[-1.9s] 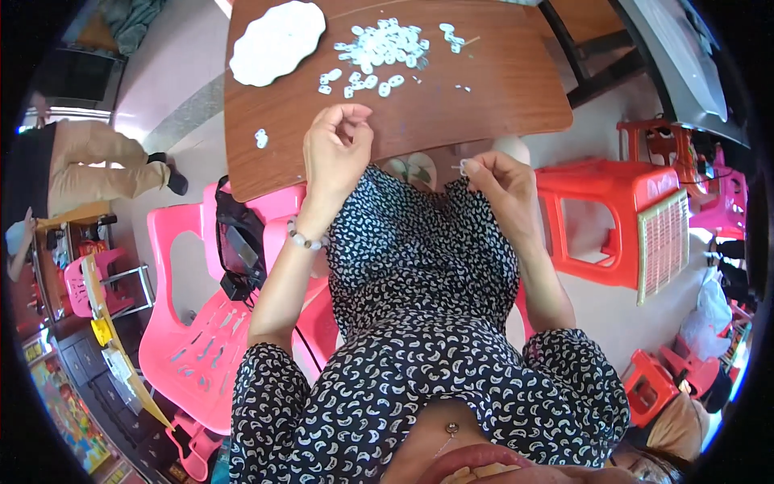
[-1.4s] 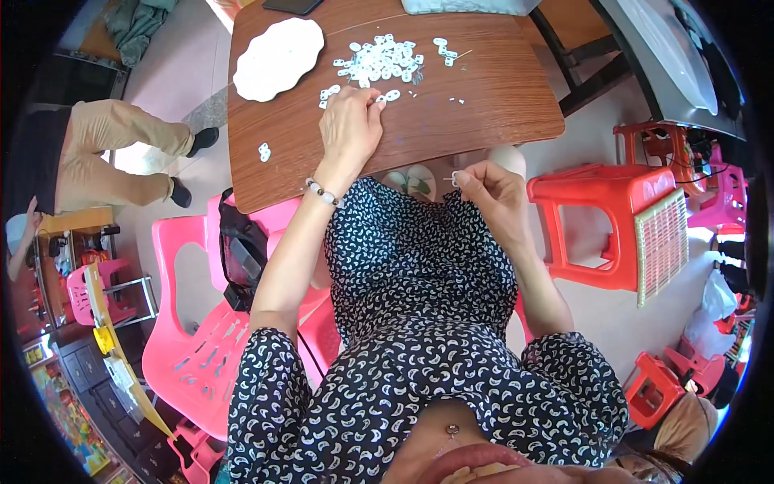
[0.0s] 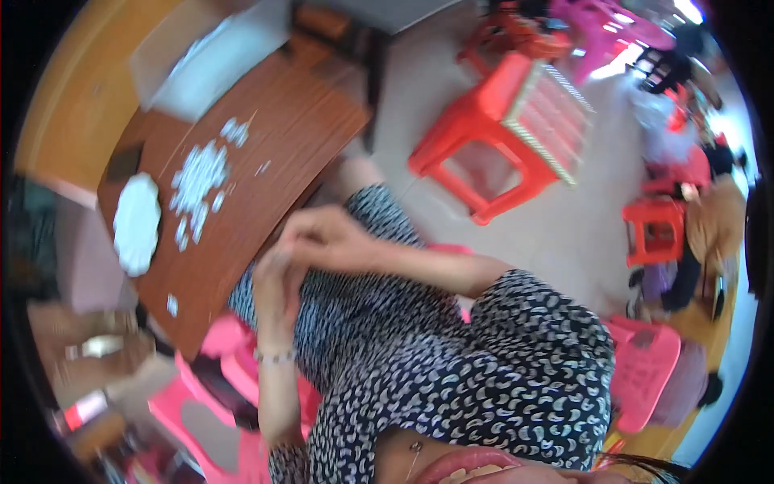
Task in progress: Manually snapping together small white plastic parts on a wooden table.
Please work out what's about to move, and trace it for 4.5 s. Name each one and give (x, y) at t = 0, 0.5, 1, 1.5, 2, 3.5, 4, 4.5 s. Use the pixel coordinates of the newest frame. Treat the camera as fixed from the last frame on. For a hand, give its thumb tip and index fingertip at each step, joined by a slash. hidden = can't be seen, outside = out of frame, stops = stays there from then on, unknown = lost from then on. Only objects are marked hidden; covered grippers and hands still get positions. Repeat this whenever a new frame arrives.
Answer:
white oval two-hole plastic shell: hidden (275, 245) (278, 244) (280, 247) (283, 260) (283, 248) hidden hidden
left hand: (282, 247)/(292, 238) (271, 251)/(283, 242) (273, 252)/(288, 245) (279, 252)/(291, 245) (280, 262)/(292, 253) (280, 254)/(298, 255) (249, 255)/(262, 251) (245, 265)/(260, 262)
right hand: (286, 253)/(290, 252) (297, 227)/(306, 233) (296, 230)/(308, 234) (296, 236)/(308, 239) (290, 257)/(273, 249) (290, 251)/(275, 248) (205, 53)/(218, 43) (188, 172)/(185, 166)

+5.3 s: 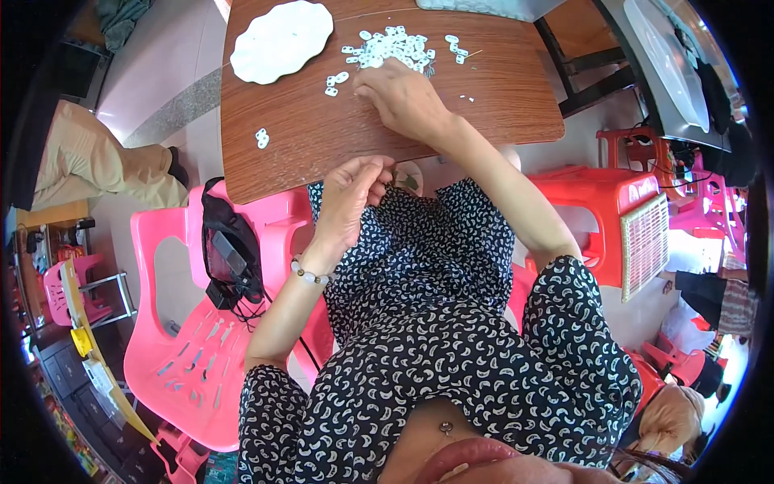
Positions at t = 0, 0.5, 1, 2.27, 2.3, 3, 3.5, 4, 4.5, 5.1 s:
small white plastic clip: (359, 94) hidden hidden hidden hidden hidden hidden hidden hidden (443, 104)
left hand: (377, 160)/(391, 164) (415, 173)/(427, 181) (439, 175)/(447, 183) (344, 68)/(337, 70) (345, 68)/(338, 71) (396, 100)/(406, 112) (412, 98)/(417, 110) (410, 91)/(410, 106) (395, 115)/(401, 128) (408, 133)/(413, 134)
right hand: (365, 96)/(361, 89) (440, 181)/(437, 170) (455, 176)/(458, 163) (468, 151)/(469, 158) (468, 149)/(469, 156) (419, 103)/(413, 95) (425, 97)/(426, 96) (430, 99)/(434, 98) (433, 90)/(436, 88) (446, 111)/(445, 95)

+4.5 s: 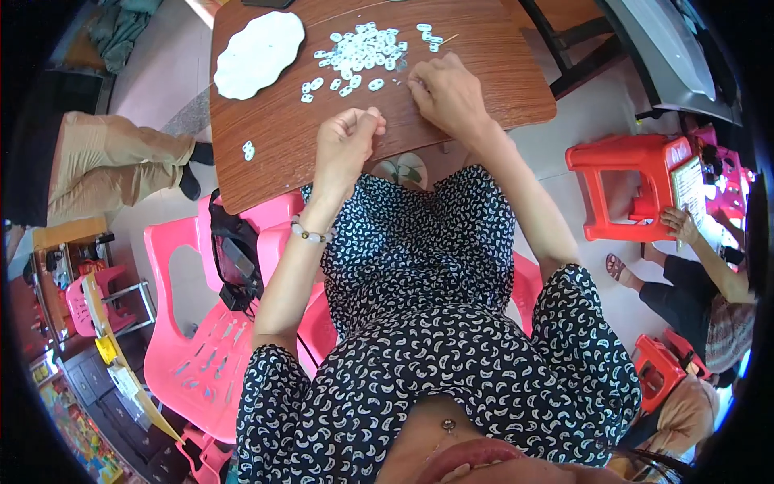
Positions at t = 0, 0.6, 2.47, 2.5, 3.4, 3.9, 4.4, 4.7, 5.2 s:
small white plastic clip: hidden (424, 95) (439, 163) (439, 163) (439, 161) (444, 157) (458, 146) stops
left hand: (375, 111)/(384, 124) (388, 129)/(395, 129) (430, 165)/(432, 168) (431, 164)/(433, 168) (429, 158)/(432, 164) (417, 155)/(428, 160) (405, 100)/(404, 92) (396, 49)/(399, 46) (406, 19)/(414, 12)
right hand: (417, 81)/(420, 79) (426, 102)/(426, 85) (447, 165)/(449, 170) (447, 165)/(449, 170) (445, 163)/(447, 168) (452, 159)/(448, 165) (466, 148)/(462, 154) stops

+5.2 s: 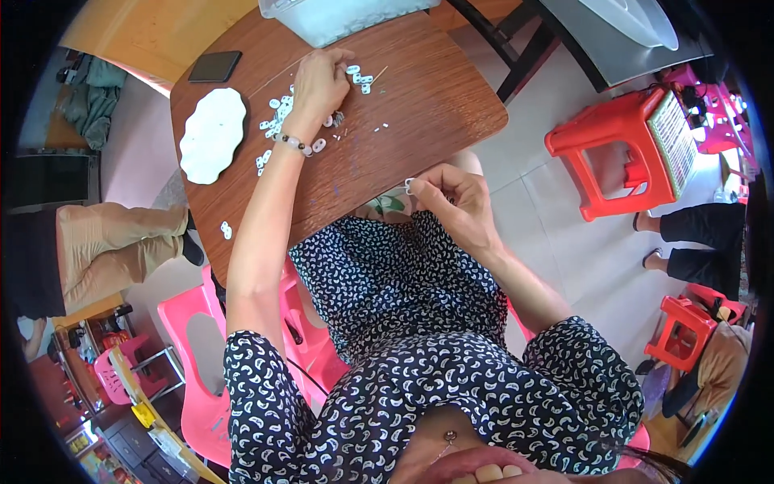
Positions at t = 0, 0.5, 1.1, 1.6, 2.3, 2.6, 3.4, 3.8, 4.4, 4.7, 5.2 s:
small white plastic clip: (410, 185) (414, 186) (418, 176) (407, 194) (407, 192) (407, 198) (401, 205) (397, 208) stops
white oval two-hole plastic shell: (353, 70) (344, 70) (373, 178) (379, 205) (389, 212) (383, 213) (385, 215) (383, 216) stops
left hand: (340, 64)/(346, 54) (341, 71)/(345, 66) (366, 174)/(374, 160) (368, 199)/(374, 185) (379, 200)/(397, 194) (370, 198)/(388, 194) (371, 203)/(386, 198) (374, 206)/(384, 199) stops
right hand: (418, 185)/(417, 194) (422, 184)/(421, 193) (426, 175)/(420, 181) (414, 193)/(409, 199) (416, 189)/(412, 197) (414, 192)/(414, 197) (405, 204)/(407, 208) (401, 208)/(405, 209) (404, 207)/(402, 209) (401, 206)/(402, 206) (398, 212)/(399, 212)

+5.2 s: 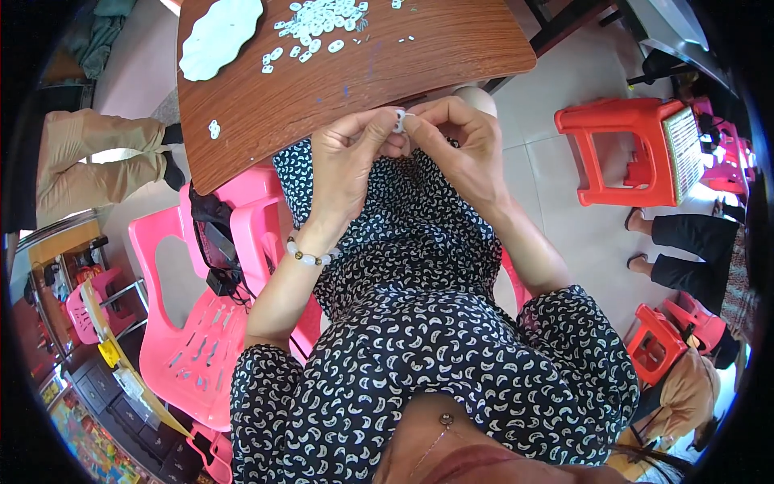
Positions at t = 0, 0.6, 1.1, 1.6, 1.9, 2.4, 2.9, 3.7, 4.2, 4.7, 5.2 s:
small white plastic clip: (408, 121) (419, 135) (422, 134) (427, 140) (424, 136) (408, 131) (407, 126) (414, 107) (409, 93) stops
white oval two-hole plastic shell: (399, 120) (408, 130) (412, 132) (422, 136) (420, 134) (406, 128) (404, 124) (413, 106) (408, 92) stops
left hand: (390, 115)/(401, 115) (387, 122)/(405, 131) (393, 129)/(414, 140) (405, 139)/(421, 141) (403, 136)/(420, 138) (390, 126)/(402, 131) (390, 121)/(398, 125) (399, 100)/(415, 116) (388, 87)/(406, 100) stops
right hand: (412, 124)/(412, 126) (416, 139)/(395, 109) (422, 143)/(398, 115) (418, 154)/(392, 124) (416, 153)/(393, 123) (410, 140)/(396, 129) (408, 137)/(387, 119) (432, 112)/(407, 88) (412, 109)/(404, 80) (410, 105)/(400, 81) (410, 102)/(402, 76)

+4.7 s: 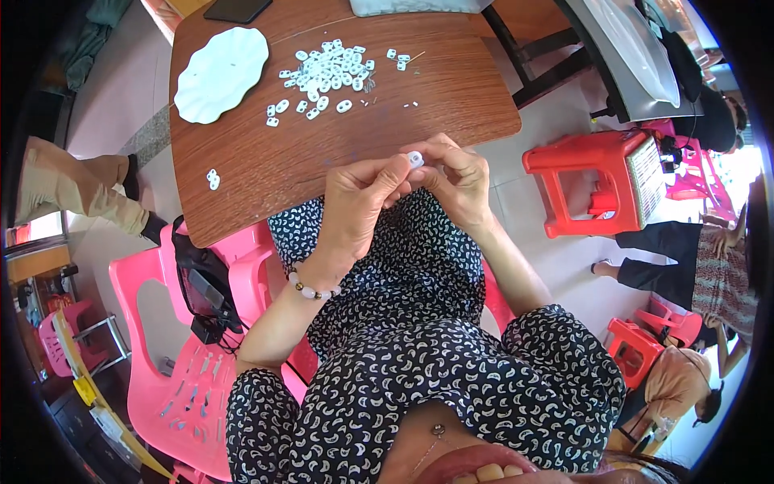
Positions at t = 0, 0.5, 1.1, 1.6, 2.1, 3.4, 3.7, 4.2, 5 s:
small white plastic clip: (392, 53) (392, 53) (392, 53) (392, 53) (392, 54) (439, 112) (448, 133) hidden hidden
left hand: (403, 159)/(412, 167) (399, 159)/(409, 169) (341, 156)/(355, 170) (355, 157)/(367, 173) (351, 167)/(364, 171) (265, 171)/(262, 163) (349, 102)/(347, 98) (371, 100)/(364, 99) (317, 130)/(321, 125)
right hand: (410, 171)/(403, 149) (412, 169)/(404, 144) outside (421, 53)/(420, 47) (398, 51)/(398, 45) (445, 110)/(441, 103) (452, 134)/(451, 125) (400, 34)/(386, 22) (372, 47)/(365, 44)

